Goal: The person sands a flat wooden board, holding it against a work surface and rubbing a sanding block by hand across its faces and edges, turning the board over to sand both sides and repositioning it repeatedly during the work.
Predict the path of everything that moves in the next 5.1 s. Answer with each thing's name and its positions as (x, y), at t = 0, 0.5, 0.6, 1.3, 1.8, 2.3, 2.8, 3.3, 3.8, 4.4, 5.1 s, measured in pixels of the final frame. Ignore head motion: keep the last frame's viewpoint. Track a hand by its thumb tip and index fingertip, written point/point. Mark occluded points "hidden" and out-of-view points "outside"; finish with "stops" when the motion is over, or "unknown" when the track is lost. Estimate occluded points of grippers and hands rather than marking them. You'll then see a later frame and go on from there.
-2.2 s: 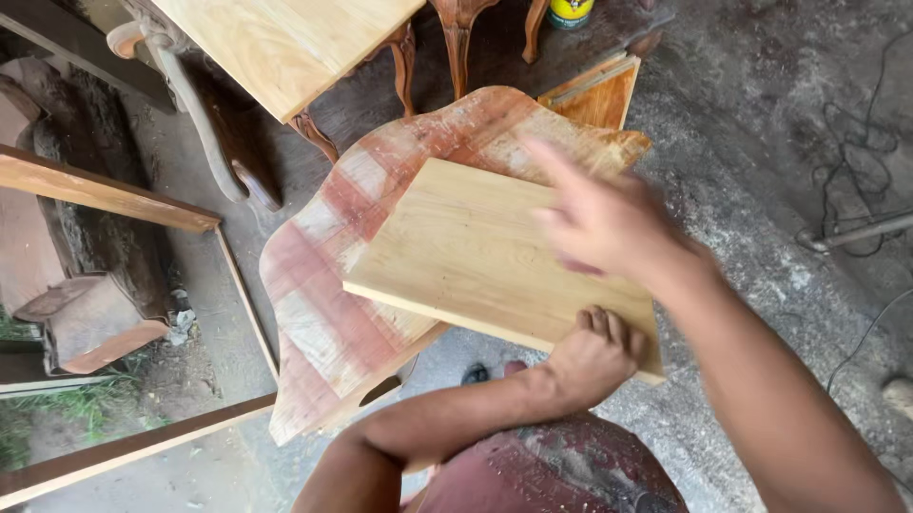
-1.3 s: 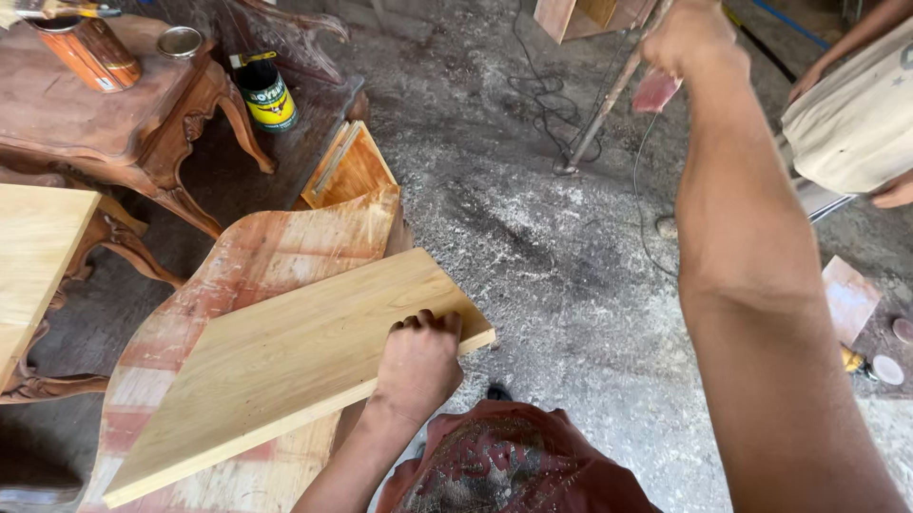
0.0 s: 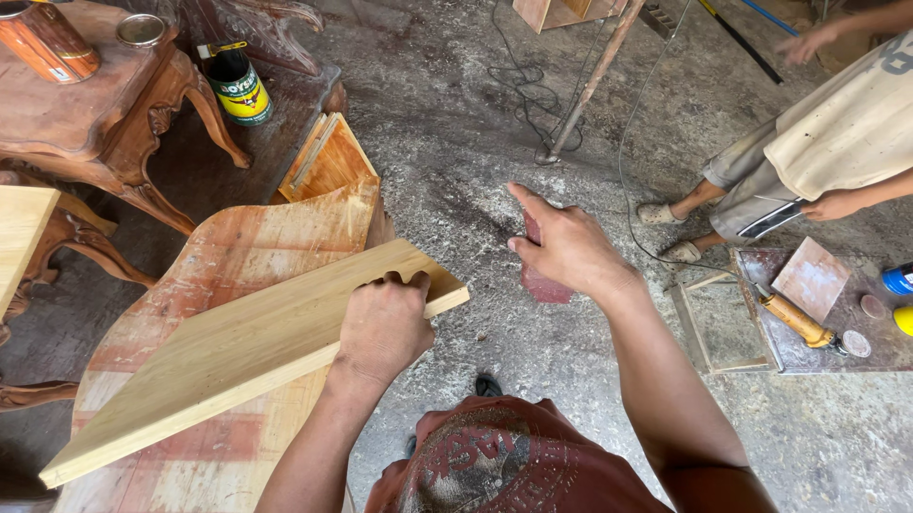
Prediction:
pale wooden board: (264, 346) (264, 348) (267, 349) (255, 345) (229, 259) (227, 260) (235, 262) (260, 276) (236, 267) (237, 261) (288, 173)
folded reddish sandpaper: (542, 271) (556, 287) (543, 290) (490, 218) (503, 232) (471, 243) (482, 220) (236, 253) (507, 218) (486, 213) (462, 127)
left hand: (412, 318)/(417, 290) (410, 319)/(414, 301) (412, 331)/(416, 315) (407, 304)/(412, 291) (344, 226)/(294, 214) (344, 225)/(299, 207) (344, 215)/(306, 202) (359, 240)/(342, 217) (352, 221)/(311, 210) (355, 220)/(311, 207) (329, 151)/(282, 119)
right hand: (512, 246)/(516, 185) (521, 255)/(506, 198) (501, 261)/(471, 217) (493, 234)/(484, 222) (518, 237)/(516, 232) (485, 254)/(480, 245) (481, 234)/(462, 217) (264, 285)/(232, 258) (506, 241)/(499, 212) (486, 228)/(477, 205) (468, 134)/(455, 130)

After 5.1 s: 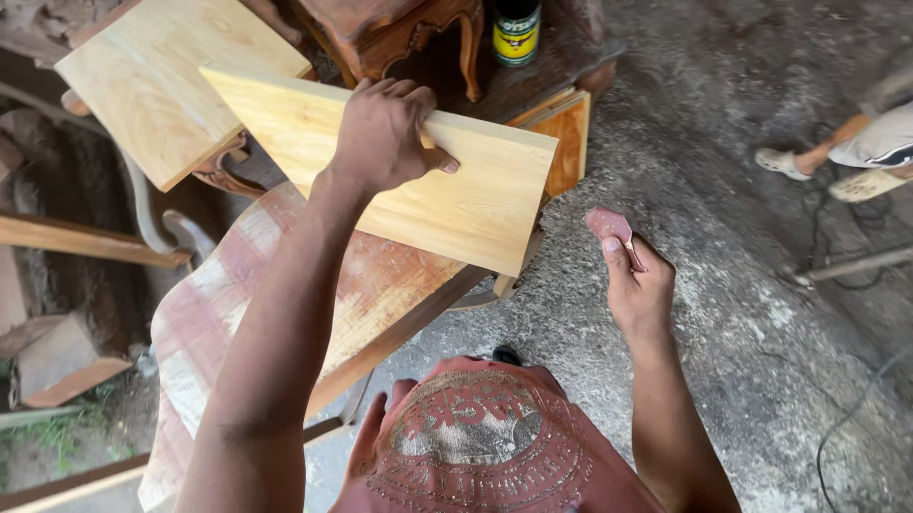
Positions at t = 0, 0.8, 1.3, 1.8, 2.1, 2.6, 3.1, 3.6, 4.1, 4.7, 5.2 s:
pale wooden board: (397, 174) (404, 156) (379, 171) (419, 178) (420, 175) (421, 180) (452, 170) (417, 177) (400, 182) (404, 185) (413, 187)
folded reddish sandpaper: (611, 228) (548, 211) (547, 235) (557, 242) (558, 241) (558, 245) (565, 234) hidden hidden (565, 248) (560, 252)
left hand: (450, 173)/(424, 123) (461, 145)/(435, 89) (457, 172)/(417, 123) (421, 192)/(408, 117) (377, 173)/(353, 103) (371, 172)/(346, 106) (317, 146)/(264, 102) (186, 115)/(171, 89) (526, 218)/(556, 141) (384, 179)/(356, 110) (388, 179)/(359, 114)
right hand: (608, 241)/(602, 224) (518, 226)/(519, 212) (511, 234)/(522, 216) (520, 237)/(539, 212) (523, 236)/(546, 209) (523, 238)/(547, 214) (533, 228)/(550, 207) (527, 223)/(538, 214) (537, 232)/(549, 215) (532, 240)/(549, 222) (543, 240)/(560, 228)

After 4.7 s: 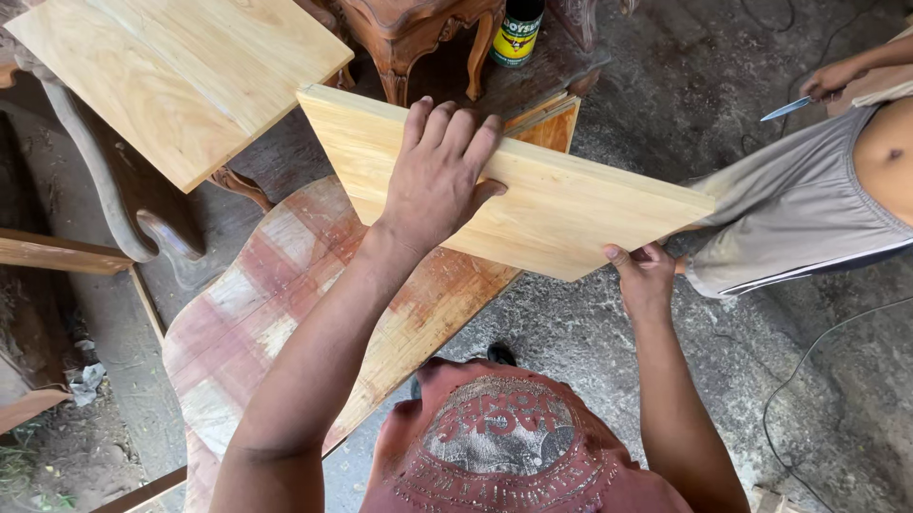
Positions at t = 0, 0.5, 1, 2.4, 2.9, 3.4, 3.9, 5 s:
pale wooden board: (492, 192) (499, 194) (510, 199) (503, 208) (491, 210) (496, 202) (503, 198) (453, 176)
folded reddish sandpaper: (641, 255) (642, 260) (643, 265) (639, 270) (643, 271) (640, 268) (644, 262) (596, 124)
left hand: (503, 189)/(495, 114) (507, 188)/(500, 119) (500, 205)/(492, 138) (492, 217)/(484, 160) (494, 216)/(487, 156) (490, 212)/(486, 150) (494, 200)/(490, 140) unknown
right hand: (608, 248)/(618, 229) (613, 247)/(626, 235) (612, 255)/(623, 235) (607, 261)/(624, 239) (612, 263)/(623, 246) (609, 258)/(622, 241) (612, 251)/(627, 243) (554, 155)/(573, 139)

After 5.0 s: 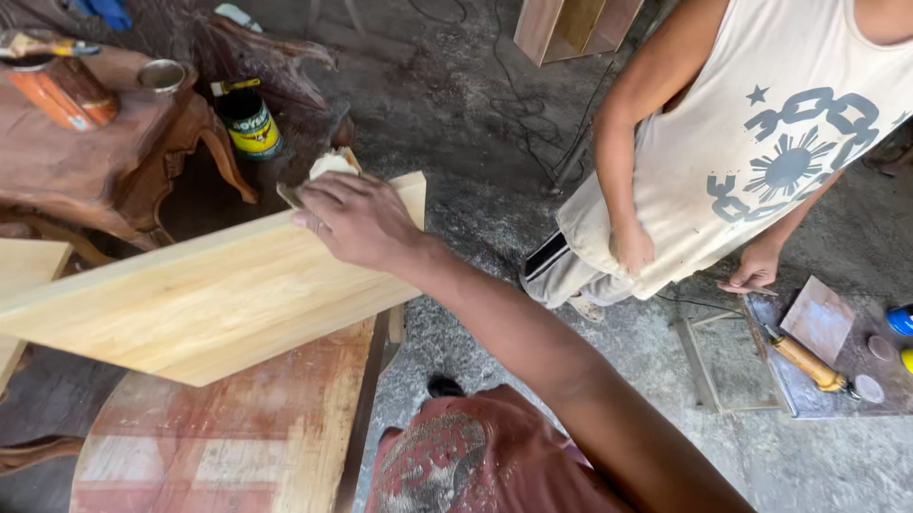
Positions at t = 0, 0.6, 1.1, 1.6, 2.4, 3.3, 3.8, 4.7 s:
pale wooden board: (228, 292) (241, 287) (241, 282) (250, 287) (315, 213) (284, 247) (304, 327) (344, 404)
folded reddish sandpaper: (317, 180) (318, 183) (317, 181) (318, 182) (506, 132) (468, 230) (471, 253) (567, 318)
right hand: (301, 221)/(310, 199) (296, 226)/(304, 198) (295, 226)/(303, 198) (299, 235)/(305, 207) (509, 147)/(500, 135) (472, 240)/(456, 226) (476, 266)/(466, 247) (574, 327)/(559, 315)

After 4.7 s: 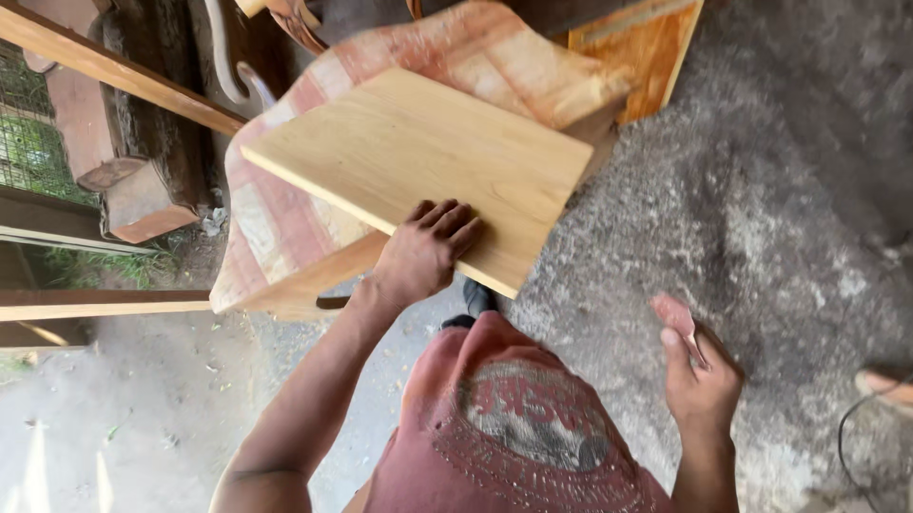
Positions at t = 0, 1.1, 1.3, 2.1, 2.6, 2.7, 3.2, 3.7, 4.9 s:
pale wooden board: (428, 164) (442, 147) (441, 148) (431, 159) (427, 160) (426, 161) (416, 148) (411, 137) (460, 31)
folded reddish sandpaper: (675, 316) (677, 308) (663, 307) (669, 312) (667, 301) (662, 300) (611, 219) (510, 174) (695, 219)
left hand: (452, 254)/(476, 219) (464, 245)/(487, 209) (464, 249)/(487, 213) (426, 263)/(452, 225) (431, 265)/(445, 221) (432, 268)/(446, 223) (440, 257)/(436, 210) (429, 252)/(429, 202) (564, 95)/(589, 62)
right hand: (669, 329)/(672, 305) (671, 324)/(675, 299) (658, 321)/(667, 300) (664, 325)/(668, 305) (664, 317)/(664, 298) (661, 315)/(660, 297) (610, 229)/(608, 208) (510, 192)/(500, 172) (683, 229)/(698, 214)

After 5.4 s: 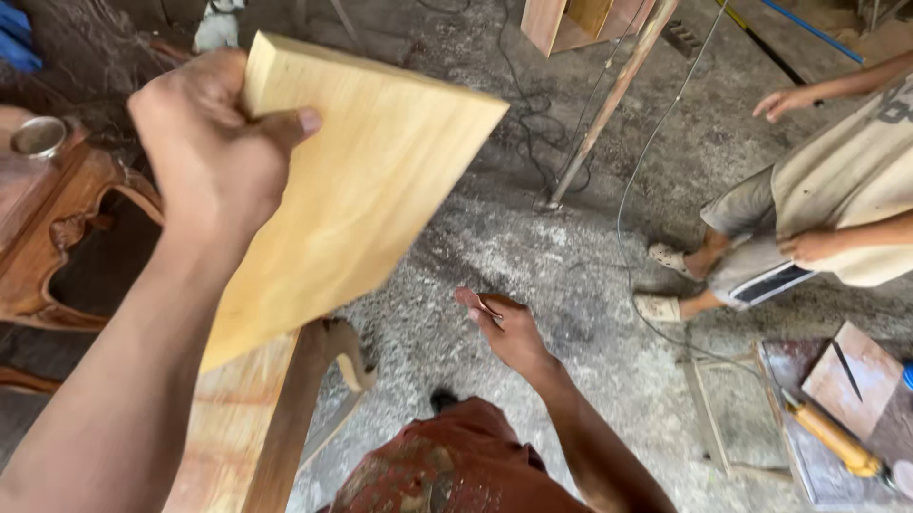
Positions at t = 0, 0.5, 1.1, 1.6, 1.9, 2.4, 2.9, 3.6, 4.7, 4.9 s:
pale wooden board: (335, 192) (517, 124) (479, 144) (443, 165) (436, 138) (434, 98) (440, 87) (440, 87) outside outside
folded reddish sandpaper: (472, 301) (518, 267) (528, 259) (513, 247) (522, 257) (539, 263) (471, 236) (241, 326) (254, 354) (258, 352)
left hand: (312, 115)/(290, 103) (506, 35)/(497, 31) (488, 72)/(473, 65) (450, 84)/(436, 78) (444, 60)/(431, 45) (434, 42)/(427, 24) (392, 246)/(380, 220) outside outside outside
right hand: (471, 310)/(466, 293) (519, 277)/(520, 273) (530, 268)/(530, 268) (518, 255)/(515, 252) (528, 263)/(526, 264) (543, 269)/(542, 270) (475, 241)/(471, 238) (252, 335)/(236, 327) (261, 363)/(243, 351) (266, 356)/(245, 349)

